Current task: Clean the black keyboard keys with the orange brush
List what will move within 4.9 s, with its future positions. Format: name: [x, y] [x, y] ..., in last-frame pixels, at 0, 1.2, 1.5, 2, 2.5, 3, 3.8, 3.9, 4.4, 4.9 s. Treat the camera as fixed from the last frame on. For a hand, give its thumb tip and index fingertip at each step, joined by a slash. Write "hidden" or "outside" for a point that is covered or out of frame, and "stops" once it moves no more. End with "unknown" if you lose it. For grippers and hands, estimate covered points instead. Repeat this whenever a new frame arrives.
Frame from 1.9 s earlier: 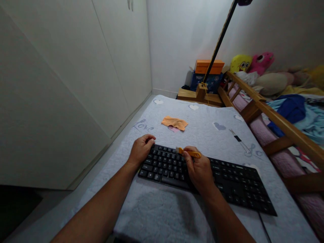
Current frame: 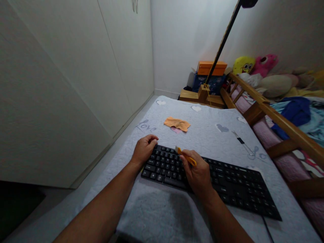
small orange brush: [185, 156] [178, 153] [180, 152] [181, 154] [176, 165] [152, 142] [156, 143] stops
left hand: [157, 141]/[159, 141] [152, 139]/[154, 138] [151, 139]/[153, 137] [155, 143]/[158, 141] [173, 163]/[176, 162] [157, 141]/[158, 143] [162, 143]/[162, 146] stops
right hand: [182, 156]/[178, 155] [175, 153]/[172, 152] [176, 152]/[173, 150] [178, 155]/[174, 152] [175, 165]/[170, 167] [225, 158]/[223, 155] [235, 160]/[232, 157] [233, 159]/[231, 157] [228, 160]/[226, 157] [227, 160]/[225, 158]

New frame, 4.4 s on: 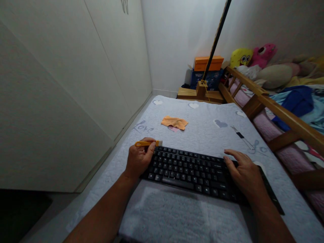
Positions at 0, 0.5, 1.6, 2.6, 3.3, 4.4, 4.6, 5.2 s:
right hand: [225, 156]/[223, 153] [225, 157]/[223, 154] [277, 159]/[268, 156] [276, 165]/[266, 163] [273, 164]/[262, 164] stops

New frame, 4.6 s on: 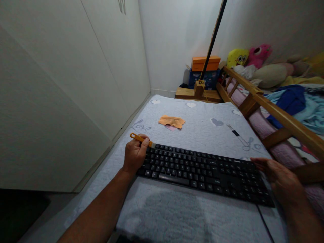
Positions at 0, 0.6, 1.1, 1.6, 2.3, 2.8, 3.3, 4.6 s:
small orange brush: [143, 140] [144, 140] [139, 138] [143, 141] [142, 141] [141, 142] [137, 138] [133, 136]
left hand: [147, 139]/[149, 143] [149, 139]/[151, 143] [143, 137]/[145, 142] [148, 139]/[149, 141] [147, 139]/[149, 142] [146, 139]/[148, 141] [141, 136]/[143, 139] [138, 134]/[141, 137]

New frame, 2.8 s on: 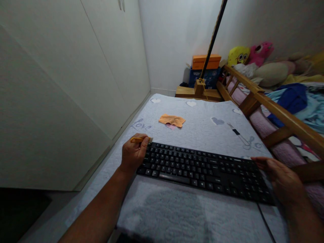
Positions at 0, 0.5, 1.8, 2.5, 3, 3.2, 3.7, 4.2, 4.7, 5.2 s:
small orange brush: [141, 140] [137, 137] [133, 135] [136, 133] [140, 135] [140, 135] [135, 133] [134, 134] [138, 135] [135, 134]
left hand: [147, 138]/[149, 140] [142, 135]/[143, 138] [139, 133]/[141, 136] [143, 132]/[143, 132] [146, 134]/[144, 136] [145, 135]/[144, 136] [140, 133]/[139, 135] [139, 133]/[139, 136] [143, 134]/[143, 137] [140, 134]/[140, 137]

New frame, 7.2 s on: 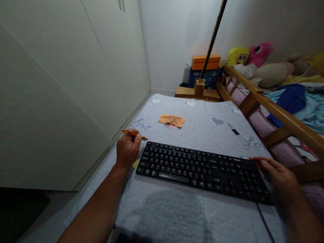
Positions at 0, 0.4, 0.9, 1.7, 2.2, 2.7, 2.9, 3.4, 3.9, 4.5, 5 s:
small orange brush: [136, 135] [141, 137] [143, 138] [145, 137] [149, 140] [166, 159] [167, 155] [170, 133] [166, 134] [171, 135] [168, 134]
left hand: [139, 134]/[140, 137] [145, 136]/[145, 140] [147, 137]/[147, 141] [149, 136]/[149, 140] [154, 140]/[155, 141] [166, 158]/[169, 153] [166, 157]/[168, 153] [145, 134]/[147, 133] [150, 136]/[153, 137] [150, 139]/[153, 137] [150, 139]/[153, 137]
right hand: [257, 160]/[253, 159] [257, 159]/[252, 159] [256, 160]/[252, 160] [256, 160]/[252, 160] [260, 156]/[257, 152] [163, 168]/[159, 166] [166, 159]/[160, 158] [170, 127]/[173, 133] [167, 129]/[168, 134] [171, 130]/[172, 136] [167, 129]/[169, 136]

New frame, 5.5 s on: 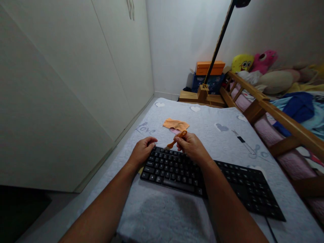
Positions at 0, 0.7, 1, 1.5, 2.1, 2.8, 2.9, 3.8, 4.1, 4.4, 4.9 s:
small orange brush: [176, 141] [177, 141] [184, 139] [175, 141] [184, 137] [188, 141] [191, 142] [204, 144] [204, 146] [203, 144] [206, 147]
right hand: [175, 138]/[176, 145] [177, 139]/[177, 145] [182, 136]/[182, 141] [175, 139]/[176, 145] [183, 135]/[183, 140] [188, 138]/[189, 142] [189, 139]/[190, 143] [202, 141]/[202, 144] [202, 142]/[202, 146] [201, 139]/[200, 144] [205, 144]/[204, 148]

